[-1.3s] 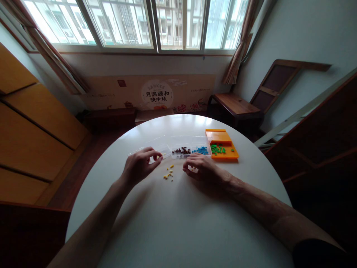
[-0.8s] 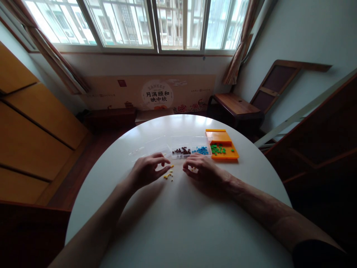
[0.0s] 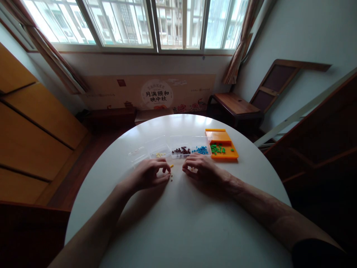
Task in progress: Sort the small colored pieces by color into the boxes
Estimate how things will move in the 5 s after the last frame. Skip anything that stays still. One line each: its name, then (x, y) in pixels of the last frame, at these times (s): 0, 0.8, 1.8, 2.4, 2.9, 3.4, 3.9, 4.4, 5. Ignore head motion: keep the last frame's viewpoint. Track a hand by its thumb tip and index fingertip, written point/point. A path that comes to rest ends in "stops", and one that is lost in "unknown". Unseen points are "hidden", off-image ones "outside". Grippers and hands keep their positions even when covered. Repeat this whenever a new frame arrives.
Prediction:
small pale yellow piece: (170, 173) (163, 159) hidden hidden hidden hidden hidden hidden hidden
small pale yellow piece: (172, 176) (172, 176) (172, 176) (172, 176) (172, 176) (172, 175) (159, 152) hidden hidden
small pale yellow piece: (171, 180) (171, 180) (171, 180) (171, 180) (171, 180) (171, 180) (171, 180) (172, 179) (166, 159)
left hand: (169, 176)/(170, 175) (162, 160)/(160, 160) (164, 169)/(162, 170) (168, 174)/(168, 175) (162, 156)/(162, 153) (172, 177)/(173, 177) (158, 153)/(159, 153) (172, 180)/(172, 178) (165, 159)/(164, 161)

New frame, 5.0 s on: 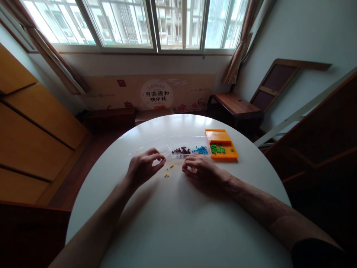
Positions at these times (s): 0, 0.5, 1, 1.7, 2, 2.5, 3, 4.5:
left hand: (164, 159)/(164, 161) (161, 161)/(158, 163) (164, 176)/(164, 178) (140, 159)/(139, 162) (145, 158)/(144, 161) (176, 170)/(177, 170) (179, 172)/(181, 172) (166, 171)/(166, 171)
right hand: (184, 170)/(186, 173) (190, 165)/(190, 168) (194, 176)/(193, 172) (195, 173)/(194, 174) (192, 169)/(190, 173) (183, 168)/(183, 168) (183, 171)/(182, 172) (199, 172)/(201, 173)

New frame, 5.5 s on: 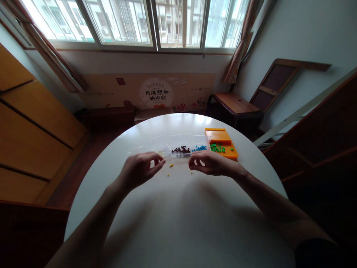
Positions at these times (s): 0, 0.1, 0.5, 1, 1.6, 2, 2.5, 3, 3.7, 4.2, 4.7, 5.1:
small yellow piece: (190, 167) (186, 165) (181, 166) (171, 162) hidden hidden hidden hidden hidden hidden hidden hidden
small yellow piece: (191, 173) (191, 173) (191, 172) (190, 172) (190, 171) (188, 168) (180, 165) (180, 168) (151, 164) hidden hidden hidden
left hand: (164, 162)/(161, 164) (174, 167)/(172, 169) (183, 168)/(182, 171) (173, 165)/(171, 166) (146, 159)/(145, 160) (145, 159)/(144, 161) (181, 167)/(182, 167) (181, 170)/(180, 171) (150, 166)/(152, 166) (137, 165)/(138, 162) (173, 179)/(173, 174) (178, 182)/(179, 183)
right hand: (192, 168)/(192, 170) (188, 166)/(187, 168) (183, 170)/(184, 169) (183, 172)/(187, 170) (194, 171)/(191, 173) (192, 169)/(192, 172) (182, 167)/(182, 168) (181, 170)/(181, 170) (194, 172)/(192, 171) (197, 169)/(196, 171) (188, 176)/(186, 177) (185, 181)/(184, 181)

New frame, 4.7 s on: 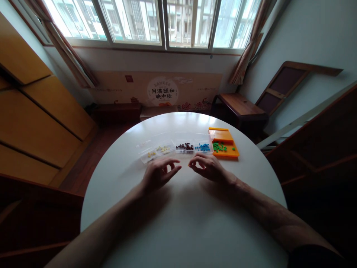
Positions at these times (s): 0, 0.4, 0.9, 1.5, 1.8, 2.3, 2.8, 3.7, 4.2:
left hand: (179, 167)/(179, 164) (184, 170)/(184, 171) (162, 157)/(162, 159) (153, 155)/(153, 155) (154, 153)/(152, 154) (186, 170)/(187, 171) (188, 173)/(186, 175) (151, 154)/(151, 153) (181, 166)/(181, 168)
right hand: (192, 165)/(191, 167) (190, 169)/(189, 170) (195, 164)/(194, 161) (195, 163)/(195, 164) (194, 162)/(194, 164) (190, 170)/(188, 170) (189, 173)/(190, 170) (196, 160)/(194, 161) (191, 164)/(191, 166)

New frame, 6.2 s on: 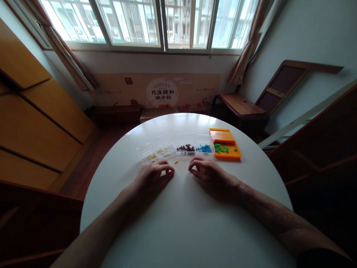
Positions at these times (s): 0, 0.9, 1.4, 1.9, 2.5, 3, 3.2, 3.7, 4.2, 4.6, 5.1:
orange hinged plastic box: (225, 144) (225, 144) (225, 144) (225, 144) (225, 144) (225, 144) (225, 144) (225, 144) (225, 144) (224, 144) (233, 147)
left hand: (172, 173)/(173, 175) (166, 163)/(165, 161) (174, 164)/(175, 165) (169, 161)/(169, 163) (151, 155)/(150, 156) (181, 184)/(186, 169) stops
right hand: (192, 172)/(190, 172) (191, 172)/(190, 173) (190, 173)/(189, 174) (190, 173)/(189, 174) (192, 174)/(190, 174) (200, 168)/(198, 169) (225, 139)/(222, 139) (231, 139)/(233, 132) (229, 138)/(230, 134) (231, 136)/(235, 133) (237, 141)/(240, 140)

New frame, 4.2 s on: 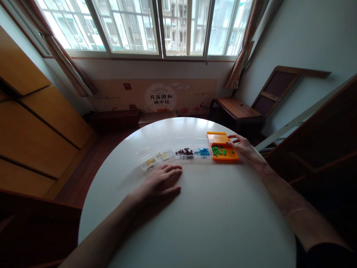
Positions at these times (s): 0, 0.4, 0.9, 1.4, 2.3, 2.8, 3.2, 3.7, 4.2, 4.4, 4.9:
orange hinged plastic box: (222, 147) (222, 147) (230, 150) (232, 160) (223, 167) (195, 170) (191, 173) (192, 178) (190, 178) (191, 178) (226, 151)
left hand: (180, 188)/(185, 174) (179, 188)/(185, 174) (180, 188)/(185, 173) (181, 189)/(185, 175) (181, 190)/(185, 175) (180, 198)/(181, 164) (180, 192)/(179, 161) (180, 194)/(181, 165) (180, 193)/(182, 165) (180, 191)/(182, 164) (180, 186)/(182, 167)
right hand: (226, 142)/(227, 138) (228, 140)/(232, 136) (234, 144)/(237, 143) (239, 153)/(240, 151) (234, 159)/(234, 156) (207, 162)/(207, 160) (205, 165)/(202, 164) (210, 175)/(200, 171) (197, 191)/(186, 174) (198, 195)/(187, 174) (223, 159)/(227, 145)

